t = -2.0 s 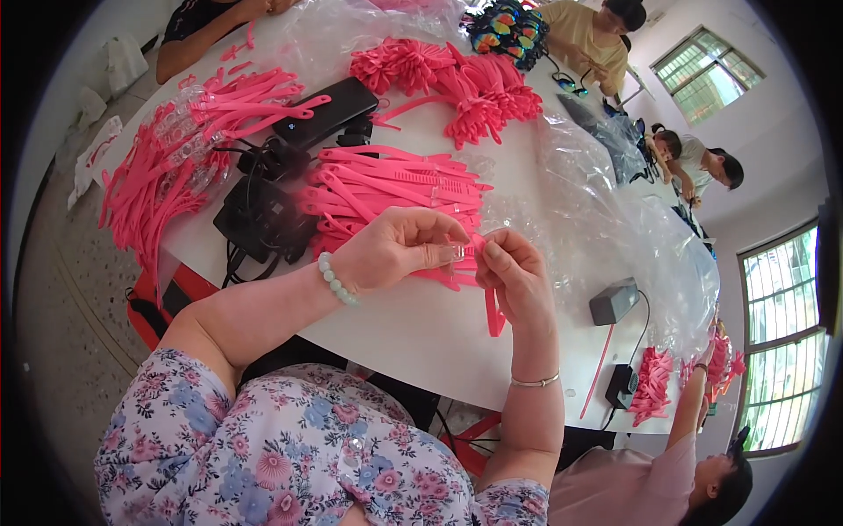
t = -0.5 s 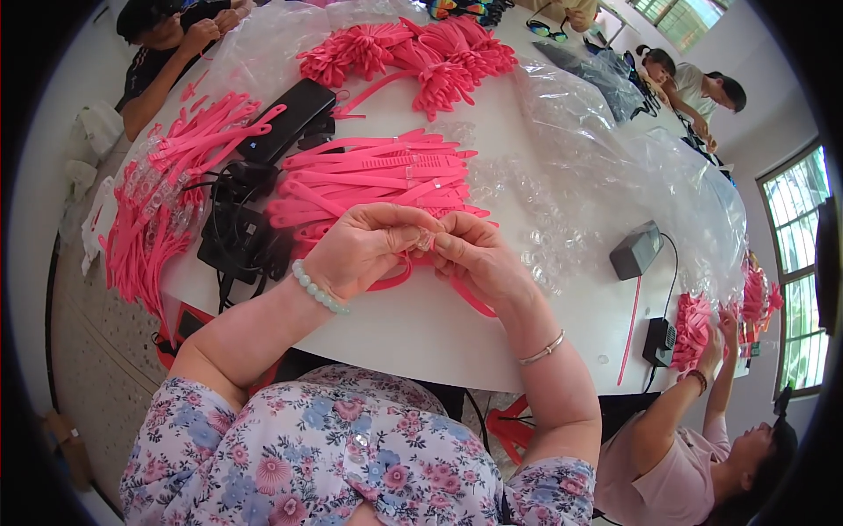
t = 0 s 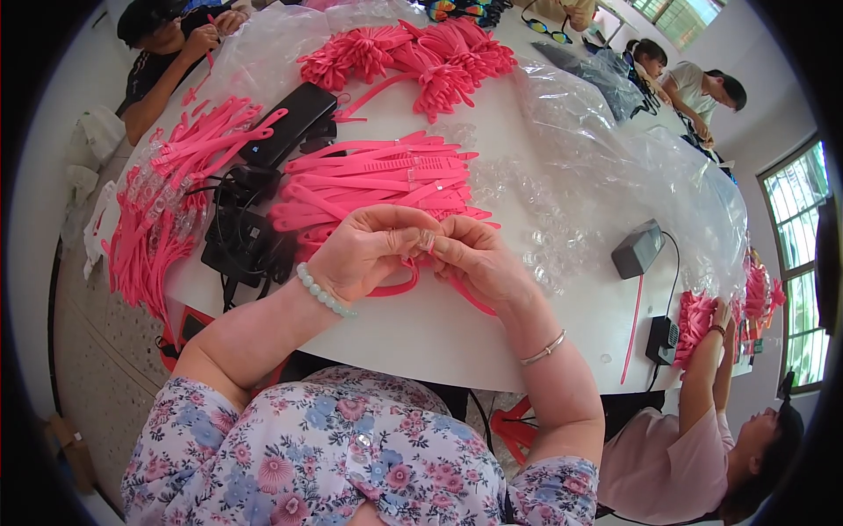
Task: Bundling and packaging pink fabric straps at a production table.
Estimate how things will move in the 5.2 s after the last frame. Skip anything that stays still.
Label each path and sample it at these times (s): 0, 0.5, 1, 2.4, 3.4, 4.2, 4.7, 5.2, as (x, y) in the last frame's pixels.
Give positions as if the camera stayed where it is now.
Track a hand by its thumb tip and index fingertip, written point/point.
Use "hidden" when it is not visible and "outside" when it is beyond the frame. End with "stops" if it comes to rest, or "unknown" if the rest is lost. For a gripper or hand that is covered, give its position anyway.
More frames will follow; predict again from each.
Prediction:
pink silicone strap: (424, 264) (423, 264) (414, 254) (454, 240) (450, 228) (412, 262) (425, 263) (427, 265)
clear plastic buckle: (424, 243) (422, 245) (428, 232) (430, 235) (427, 223) (428, 229) (440, 243) (439, 245)
left hand: (411, 231)/(427, 219) (415, 234)/(432, 222) (418, 228)/(432, 217) (444, 246)/(447, 227) (438, 234)/(442, 212) (416, 226)/(426, 215) (431, 246)/(434, 246) (436, 247)/(431, 242)
right hand: (438, 238)/(432, 242) (434, 238)/(429, 241) (441, 225)/(440, 225) (495, 220)/(487, 248) (508, 212)/(488, 228) (433, 253)/(435, 229) (457, 254)/(457, 236) (457, 256)/(454, 240)

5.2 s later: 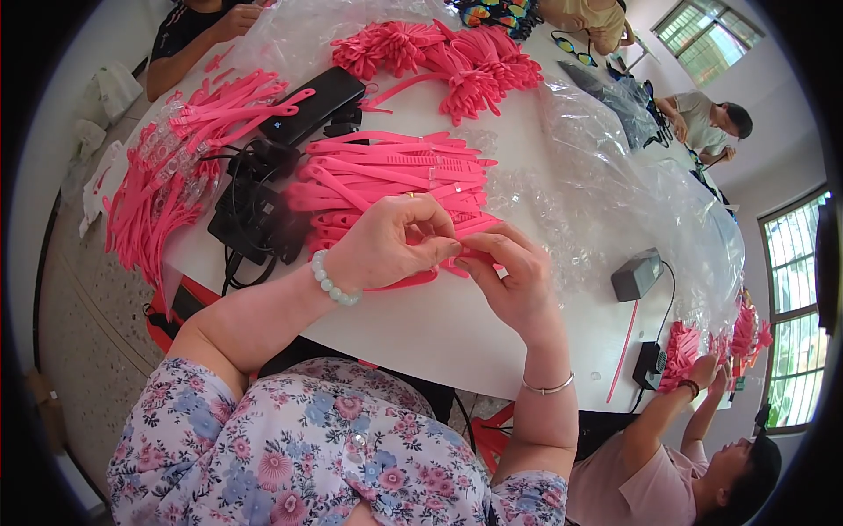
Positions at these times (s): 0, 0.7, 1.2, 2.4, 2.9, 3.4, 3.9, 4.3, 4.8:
pink silicone strap: (441, 264) (446, 268) (441, 273) (436, 264) (428, 249) (436, 253) (452, 243) (450, 243) (198, 266)
clear plastic buckle: (456, 246) (451, 258) (457, 257) hidden hidden (423, 250) (459, 235) (474, 245) (239, 244)
left hand: (453, 248)/(448, 243) (452, 256)/(463, 251) (457, 251)/(452, 252) (450, 265)/(464, 249) (449, 257)/(455, 243) (449, 264)/(454, 251) (455, 254)/(468, 221) (447, 251)/(471, 222) (200, 279)/(215, 254)
right hand: (471, 259)/(471, 243) (469, 270)/(468, 246) (458, 268)/(463, 250) (475, 260)/(478, 256) (476, 247)/(484, 243) (479, 250)/(483, 255) (503, 238)/(501, 247) (530, 231)/(541, 240) (280, 193)/(284, 187)

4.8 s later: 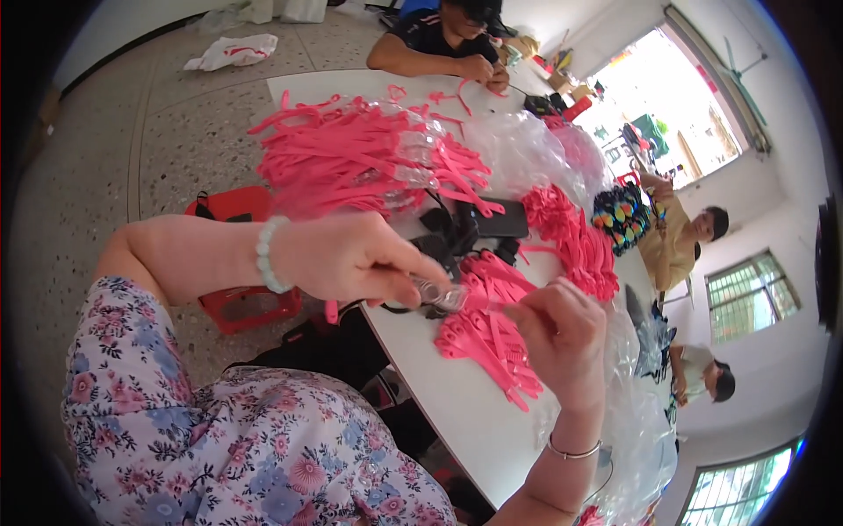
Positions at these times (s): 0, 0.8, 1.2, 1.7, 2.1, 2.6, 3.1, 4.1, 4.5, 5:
pink silicone strap: (428, 292) (384, 128) hidden hidden hidden hidden hidden hidden hidden hidden
clear plastic buckle: (445, 296) (417, 128) hidden hidden hidden hidden hidden hidden hidden hidden
clear plastic buckle: hidden hidden hidden hidden hidden (584, 367) (573, 389) stops
pink silicone strap: hidden hidden hidden hidden hidden hidden hidden (497, 377) (489, 396) (523, 408)
left hand: (403, 294)/(432, 290) (357, 131)/(358, 124) (381, 115)/(380, 112) (585, 313)/(588, 309) (563, 320)/(557, 309) (577, 364)/(582, 356) (563, 388)/(574, 382) (539, 363)/(543, 354) (513, 401)/(522, 379) (517, 405)/(524, 403)
right hand: (521, 303)/(533, 306) (475, 138)/(478, 138) (587, 262)/(589, 250) (575, 393)/(578, 387) (568, 394)/(572, 389) (572, 386)/(571, 377) (578, 389)/(578, 384) (578, 397)/(573, 394) stops

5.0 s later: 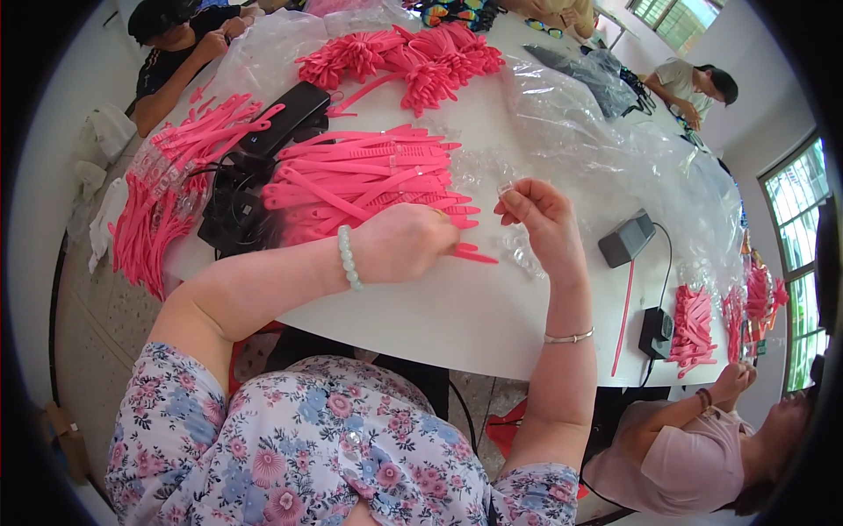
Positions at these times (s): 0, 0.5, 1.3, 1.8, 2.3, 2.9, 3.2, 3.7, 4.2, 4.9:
clear plastic buckle: (504, 193) (477, 216) (457, 248) (465, 249) (468, 235) (471, 229) (468, 233) (470, 234) (460, 233) (460, 235)
pink silicone strap: (450, 251) (448, 222) (423, 248) (425, 251) (430, 252) (436, 250) (432, 250) (434, 252) (431, 248) (442, 244)
left hand: (443, 254)/(452, 244) (444, 222)/(451, 221) (438, 236)/(448, 235) (446, 239)/(452, 236) (457, 231)/(458, 224) (449, 228)/(462, 213) (448, 226)/(460, 214) (453, 235)/(460, 220) (447, 225)/(453, 212) (439, 226)/(427, 233)
right hand: (507, 193)/(501, 197) (482, 215)/(477, 218) (459, 250)/(456, 249) (464, 255)/(460, 249) (467, 242)/(462, 236) (478, 225)/(467, 226) (474, 231)/(465, 231) (472, 233)/(467, 231) (463, 239)/(461, 235) (462, 230)/(462, 234)

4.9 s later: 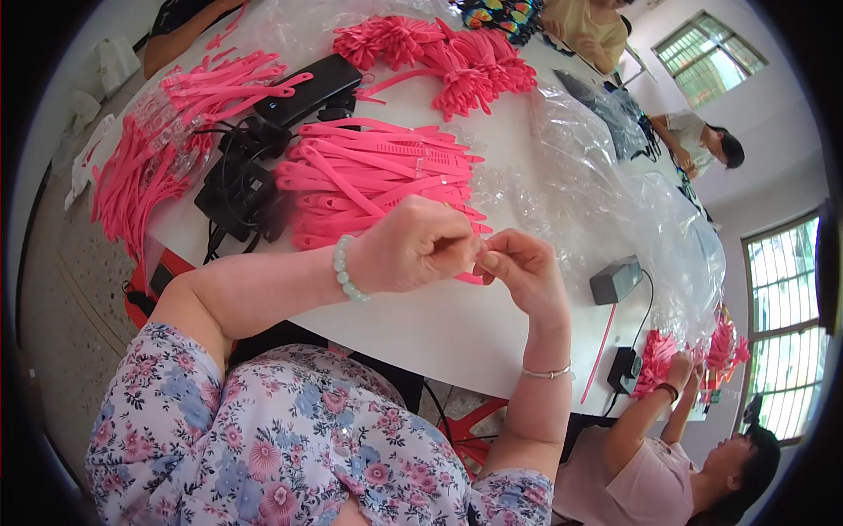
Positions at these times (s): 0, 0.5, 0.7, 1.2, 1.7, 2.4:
clear plastic buckle: (477, 254) (466, 253) (462, 243) (471, 244) (472, 242) (463, 240)
pink silicone strap: (464, 263) (461, 246) (459, 230) (459, 218) (455, 208) (461, 229)
left hand: (465, 245)/(451, 250) (476, 232)/(447, 244) (475, 220)/(444, 238) (464, 184)/(436, 218) (453, 163)/(435, 201) (473, 206)/(454, 234)
right hand: (480, 250)/(478, 252) (472, 247)/(465, 259) (468, 243)/(466, 257) (476, 242)/(478, 260) (478, 240)/(480, 259) (468, 243)/(464, 231)

